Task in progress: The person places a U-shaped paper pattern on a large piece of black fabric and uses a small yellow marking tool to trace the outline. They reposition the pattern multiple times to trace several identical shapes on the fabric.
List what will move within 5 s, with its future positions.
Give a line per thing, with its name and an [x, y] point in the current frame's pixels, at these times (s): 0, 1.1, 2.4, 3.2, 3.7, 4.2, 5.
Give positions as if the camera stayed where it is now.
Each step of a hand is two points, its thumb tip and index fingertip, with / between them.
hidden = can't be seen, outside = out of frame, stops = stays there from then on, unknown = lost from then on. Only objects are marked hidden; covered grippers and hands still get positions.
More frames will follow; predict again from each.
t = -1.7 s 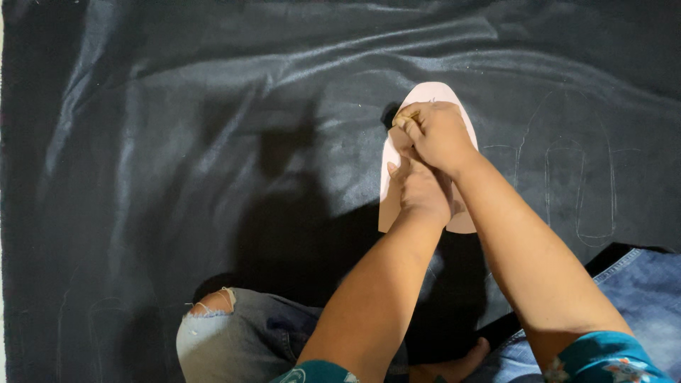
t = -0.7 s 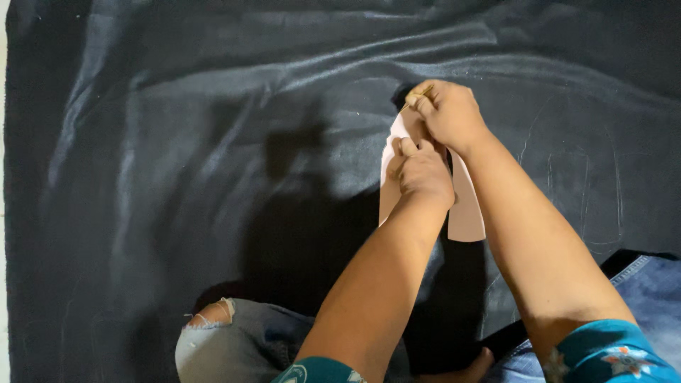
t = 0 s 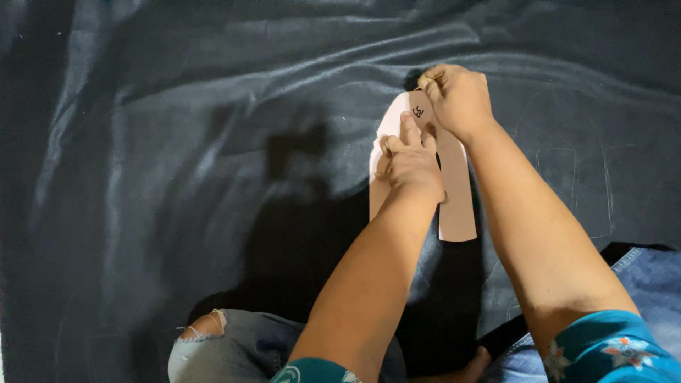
small yellow marking tool: [425, 82] [456, 119] [468, 188] [462, 215] [467, 176] [468, 224] [455, 127]
left hand: [437, 205]/[429, 126] [440, 205]/[438, 128] [442, 218]/[440, 149] stops
right hand: [420, 82]/[422, 78] [459, 111]/[460, 109] [477, 193]/[472, 188] [477, 211]/[469, 207] [478, 183]/[470, 177] [479, 234]/[473, 226] [459, 128]/[456, 127]

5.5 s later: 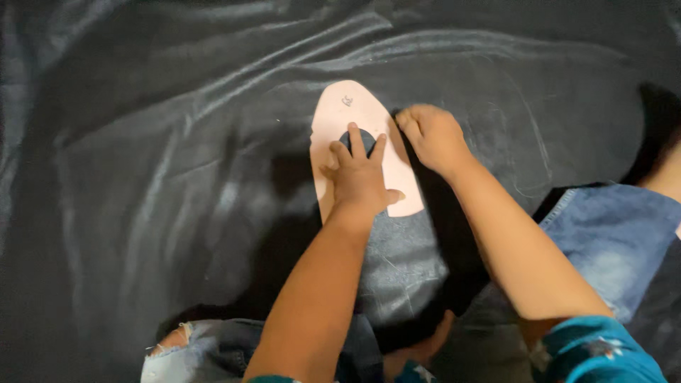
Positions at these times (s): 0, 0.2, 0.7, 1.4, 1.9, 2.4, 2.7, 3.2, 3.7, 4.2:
small yellow marking tool: [399, 119] [420, 183] [425, 203] [422, 210] [409, 219] [406, 221] [419, 214] [403, 216] [401, 221] [413, 210]
left hand: [399, 201]/[383, 135] [397, 199]/[380, 133] [396, 201]/[378, 133] [397, 199]/[378, 133] [396, 200]/[376, 136] [396, 199]/[377, 136] [397, 198]/[377, 135] [384, 195]/[379, 136] [385, 195]/[379, 136] [349, 190]/[339, 145]
right hand: [401, 120]/[402, 120] [430, 183]/[426, 180] [437, 209]/[432, 205] [429, 212]/[425, 208] [411, 223]/[405, 216] [406, 222]/[398, 216] [424, 219]/[421, 214] [406, 221]/[402, 215] [404, 225]/[402, 221] [409, 211]/[403, 209]

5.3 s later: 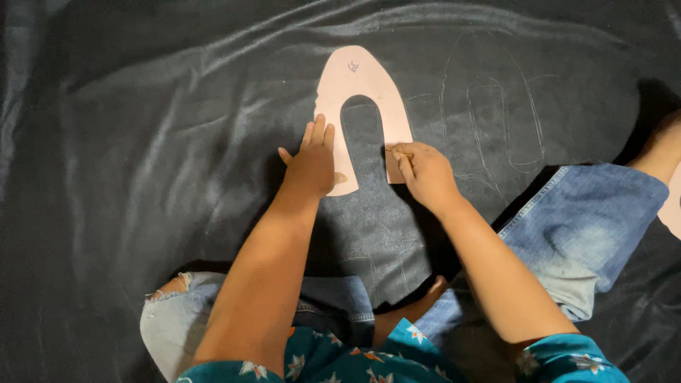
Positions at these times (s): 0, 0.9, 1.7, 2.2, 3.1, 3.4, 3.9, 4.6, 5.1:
small yellow marking tool: [396, 152] [391, 109] [394, 112] [359, 93] [353, 98] [356, 138] [360, 154] [366, 174] [370, 186]
right hand: [399, 157]/[399, 155] [393, 114]/[395, 114] [394, 105]/[398, 107] [367, 88]/[365, 90] [359, 98]/[354, 98] [362, 132]/[358, 131] [365, 152]/[363, 149] [375, 169]/[371, 173] [379, 185]/[375, 185]

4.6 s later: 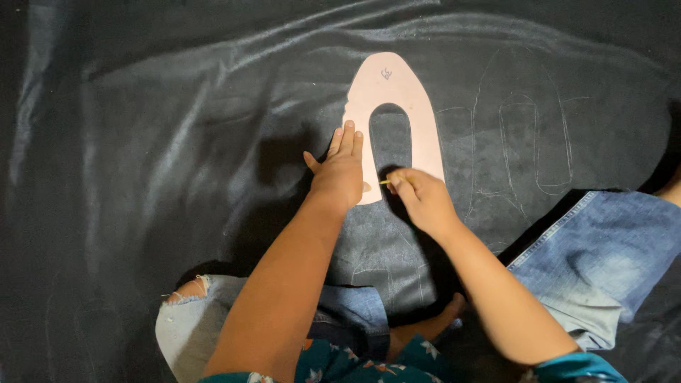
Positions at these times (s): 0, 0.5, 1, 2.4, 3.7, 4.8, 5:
small yellow marking tool: [386, 182] [389, 195] [382, 168] [391, 200] [364, 204] [393, 200] [393, 199]
right hand: [396, 178]/[392, 181] [399, 195]/[394, 194] [391, 164]/[389, 165] [397, 203]/[392, 200] [373, 208]/[367, 203] [398, 201]/[397, 199] [401, 200]/[399, 198]

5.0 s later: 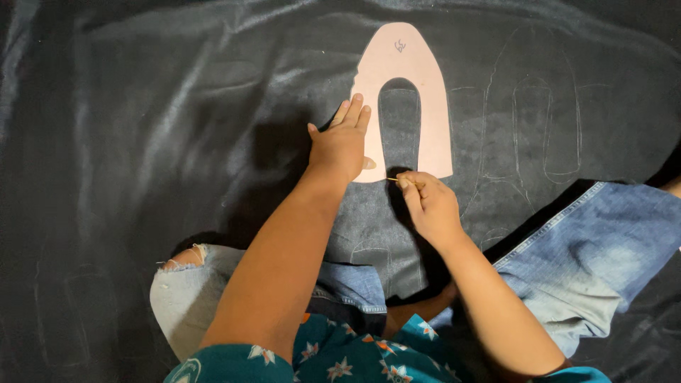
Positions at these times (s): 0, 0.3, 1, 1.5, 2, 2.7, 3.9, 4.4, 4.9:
pink U-shaped paper pattern: [399, 66] [399, 66] [399, 66] [399, 66] [399, 66] [399, 66] [278, 38] [359, 220] [406, 187]
small yellow marking tool: [396, 180] [375, 185] [360, 163] [402, 153] [362, 157] [360, 175] [412, 176] [407, 184] [402, 191]
left hand: [369, 167]/[368, 107] [370, 168]/[369, 108] [354, 145]/[370, 106] [370, 161]/[371, 135] [401, 188]/[399, 162] [401, 179]/[397, 153] [267, 156]/[268, 143] [272, 165]/[260, 137] [319, 223]/[324, 187]
right hand: [404, 182]/[403, 179] [383, 189]/[381, 184] [363, 172]/[362, 168] [409, 164]/[405, 161] [366, 157]/[362, 158] [368, 179]/[361, 179] [419, 179]/[407, 179] [395, 197]/[392, 202] [422, 184]/[420, 183]

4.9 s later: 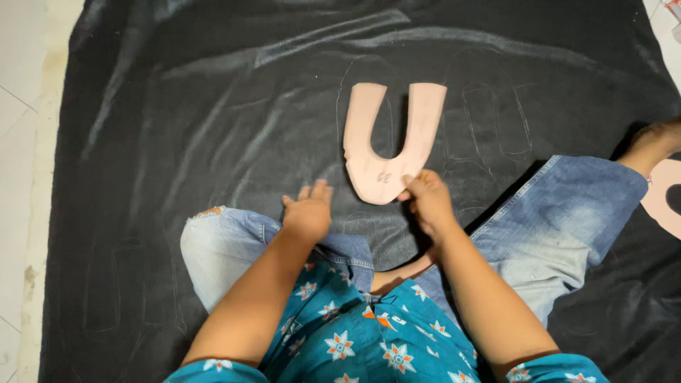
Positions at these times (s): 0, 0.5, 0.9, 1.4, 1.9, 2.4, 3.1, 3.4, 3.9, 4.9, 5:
pink U-shaped paper pattern: [384, 167] [334, 191] [334, 191] [334, 191] [334, 191] [334, 191] [334, 191] [334, 191] [334, 191] [334, 193] [324, 195]
small yellow marking tool: [391, 188] [387, 194] hidden hidden hidden hidden hidden [373, 191] [374, 201] hidden hidden
left hand: [321, 220]/[326, 191] [203, 177]/[183, 165] [213, 195]/[200, 170] [221, 182]/[212, 152] [216, 208]/[210, 174] [222, 174]/[215, 147] [251, 209]/[235, 204] [165, 252]/[147, 252] [247, 212]/[245, 193] [290, 182]/[282, 154] [287, 213]/[278, 182]
right hand: [405, 178]/[404, 179] [372, 217]/[388, 181] [376, 226]/[380, 184] [364, 172]/[372, 151] [357, 182]/[358, 156] [343, 209]/[352, 193] [354, 221]/[352, 204] [371, 196]/[374, 185] [363, 201]/[375, 184] [353, 192]/[387, 173] [344, 188]/[376, 167]

